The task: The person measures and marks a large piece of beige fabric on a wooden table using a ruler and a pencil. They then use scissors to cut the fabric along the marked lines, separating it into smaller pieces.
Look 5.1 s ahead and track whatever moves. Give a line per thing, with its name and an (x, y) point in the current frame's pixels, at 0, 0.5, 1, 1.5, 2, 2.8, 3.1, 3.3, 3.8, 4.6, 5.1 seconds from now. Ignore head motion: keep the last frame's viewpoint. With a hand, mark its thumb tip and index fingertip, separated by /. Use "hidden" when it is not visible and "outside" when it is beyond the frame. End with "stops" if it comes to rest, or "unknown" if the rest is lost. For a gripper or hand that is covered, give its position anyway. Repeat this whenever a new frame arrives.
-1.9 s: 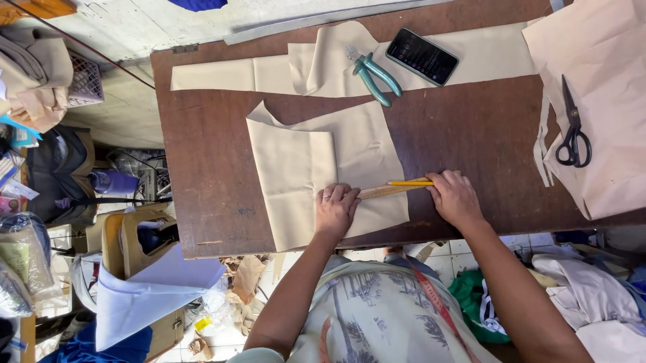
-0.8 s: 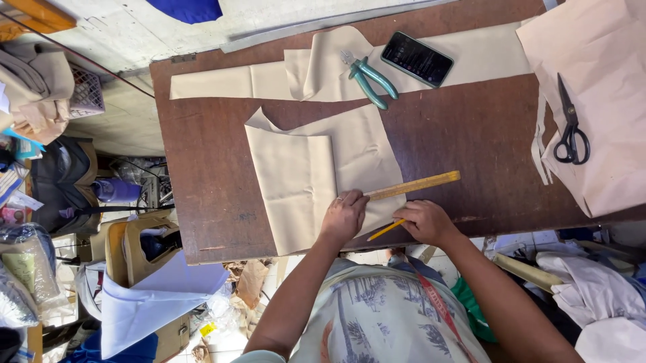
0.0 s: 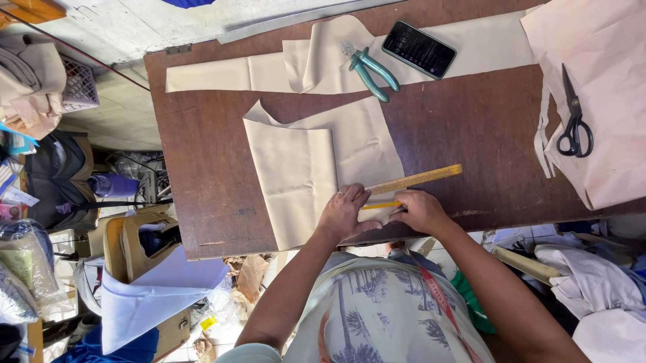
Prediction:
yellow wooden ruler: (403, 183) (403, 183) (403, 183) (403, 183) (403, 183) (403, 181) (398, 172) (392, 158) (296, 180) (295, 178) (305, 182)
yellow pencil: (384, 205) (392, 193) (392, 212) (439, 207) (457, 205) (492, 200) (489, 204) (492, 207) (434, 225) (390, 205) (388, 198)
left hand: (378, 227)/(370, 193) (364, 203)/(369, 195) (361, 204)/(369, 195) (363, 208)/(369, 195) (363, 205)/(370, 195) (365, 191)/(366, 185) (369, 191)/(372, 180) (357, 175)/(356, 168) (321, 176)/(316, 160) (329, 171)/(331, 162) (340, 176)/(342, 167)
right hand: (391, 214)/(397, 209) (410, 203)/(402, 196) (401, 217)/(398, 211) (455, 220)/(452, 214) (402, 210)/(400, 207) (499, 196)/(509, 197) (485, 192)/(487, 188) (483, 192)/(488, 183) (418, 206)/(415, 197) (377, 195)/(375, 186) (371, 187)/(372, 184)

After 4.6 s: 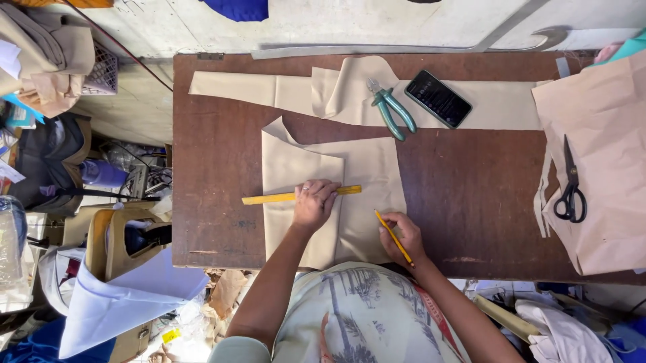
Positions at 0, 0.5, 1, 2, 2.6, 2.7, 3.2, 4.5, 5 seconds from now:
yellow wooden ruler: (302, 196) (312, 199) (312, 198) (285, 235) (311, 258) (312, 258) (315, 257) (318, 252) (330, 249)
yellow pencil: (394, 237) (391, 229) (390, 226) (417, 251) (385, 223) (382, 220) (376, 215) (362, 221) (347, 218)
left hand: (337, 194)/(340, 186) (347, 201)/(350, 192) (347, 200)/(351, 193) (317, 212)/(315, 204) (334, 226)/(329, 216) (334, 226)/(329, 216) (336, 226)/(330, 216) (362, 256)/(361, 252) (360, 244)/(311, 225)
right hand: (382, 225)/(382, 217) (376, 217)/(377, 213) (376, 213)/(376, 211) (403, 235)/(401, 228) (367, 217)/(364, 214) (365, 214)/(362, 212) (360, 212)/(358, 210) (358, 224)/(355, 219) (344, 221)/(341, 217)

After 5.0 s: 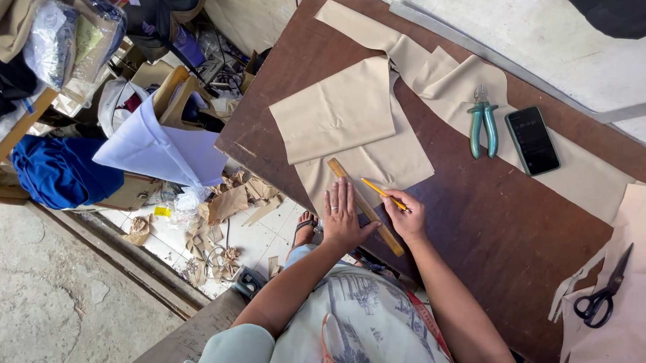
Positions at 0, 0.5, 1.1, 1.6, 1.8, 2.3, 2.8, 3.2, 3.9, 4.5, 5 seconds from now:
folded beige fabric piece: (350, 137) (350, 137) (350, 137) (350, 137) (346, 143) (350, 134) (351, 167) (362, 155) stops
yellow wooden ruler: (365, 207) (376, 212) (377, 211) (448, 237) (499, 246) (499, 246) (499, 246) (495, 254) (360, 130) (361, 125) (362, 124)
yellow pencil: (386, 196) (384, 195) (392, 210) (446, 242) (461, 230) (379, 174) (509, 253) (494, 292) (456, 198) (423, 188) (419, 190)
left hand: (383, 225)/(350, 184) (392, 233)/(361, 188) (394, 235)/(362, 189) (360, 205)/(369, 198) (297, 175)/(309, 153) (289, 141)/(296, 134) (377, 122)/(381, 103) (394, 174)/(401, 143) (378, 151)/(381, 142) (377, 146)/(380, 140) (377, 146)/(379, 141)
right hand: (381, 197)/(381, 192) (383, 197)/(381, 191) (393, 212)/(391, 207) (438, 269)/(436, 252) (437, 248)/(437, 234) (370, 193)/(368, 190) (474, 235)/(484, 238) (458, 283)/(476, 278) (439, 202)/(454, 188) (416, 174)/(416, 170) (410, 177)/(411, 172)

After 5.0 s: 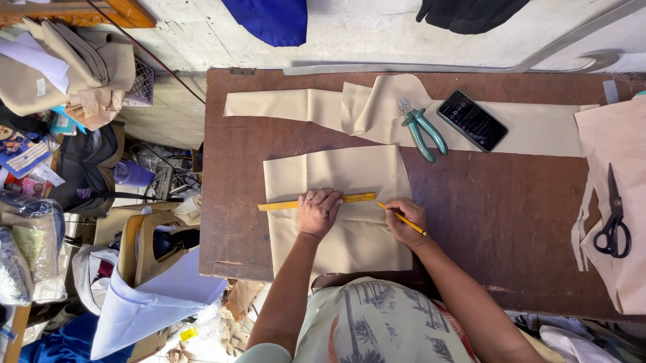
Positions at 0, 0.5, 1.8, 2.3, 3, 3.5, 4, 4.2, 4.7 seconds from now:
yellow wooden ruler: (317, 202) (317, 203) (315, 281) (315, 284) (313, 282) (315, 278) (341, 256) (343, 256) (357, 252)
yellow pencil: (402, 218) (400, 217) (440, 256) (392, 243) (386, 243) (399, 231) (357, 224) stops
left hand: (343, 200)/(342, 194) (343, 200)/(342, 194) (334, 256)/(328, 246) (335, 260)/(329, 248) (334, 260)/(330, 249) (338, 263)/(342, 254) (363, 256)/(324, 234) (367, 257)/(322, 233) (382, 256)/(336, 228)
right hand: (388, 210)/(385, 205) (386, 210)/(384, 206) (413, 247)/(413, 245) (370, 240)/(368, 239) (367, 241)/(365, 241) (378, 230)/(379, 226) (353, 227)/(350, 223) stops

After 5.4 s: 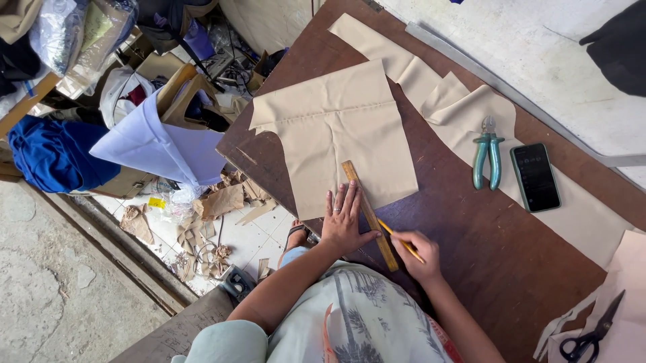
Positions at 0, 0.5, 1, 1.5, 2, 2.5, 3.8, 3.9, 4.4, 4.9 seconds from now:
folded beige fabric piece: (339, 137) (340, 136) (340, 170) (361, 189) (368, 190) stops
yellow wooden ruler: (369, 216) (474, 260) (493, 274) stops
yellow pencil: (401, 240) (458, 291) (373, 226) (417, 224) (396, 213) stops
left hand: (382, 238)/(360, 190) (348, 212)/(347, 200) (327, 218)/(326, 194) (358, 216)/(358, 182) (374, 225)/(387, 176) stops
right hand: (394, 239)/(393, 233) (443, 294)/(447, 280) (362, 231)/(364, 225) (396, 243)/(402, 217) (386, 202)/(387, 198) (386, 208)/(385, 203) (392, 206)/(388, 203) (392, 206)/(389, 202) (394, 206)/(391, 202) (389, 206)/(386, 202)

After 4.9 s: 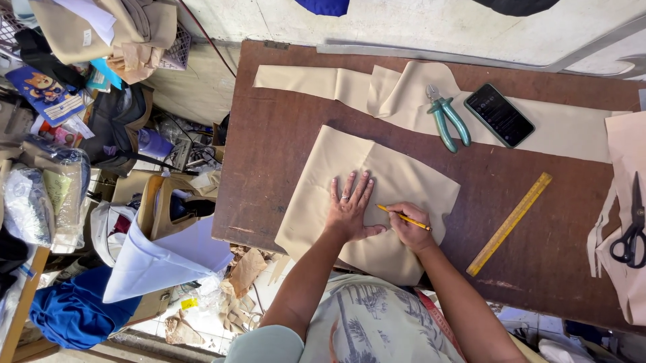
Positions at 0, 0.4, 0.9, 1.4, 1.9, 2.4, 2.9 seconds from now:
folded beige fabric piece: (365, 203) (365, 203) (368, 207) (377, 211) (409, 209) (401, 213) (281, 238)
yellow pencil: (404, 217) (404, 219) (453, 234) (454, 231) (481, 207) (450, 213) (299, 225)
left hand: (383, 233)/(373, 181) (383, 233)/(373, 181) (373, 219)/(360, 181) (322, 222)/(310, 215) (362, 238)/(346, 226) (402, 247)/(383, 201) (250, 243)/(273, 227)
right hand: (391, 210)/(386, 208) (390, 212)/(386, 210) (443, 222)/(444, 214) (444, 227)/(451, 221) (464, 206)/(474, 200) (432, 200)/(412, 187) (273, 223)/(276, 209)

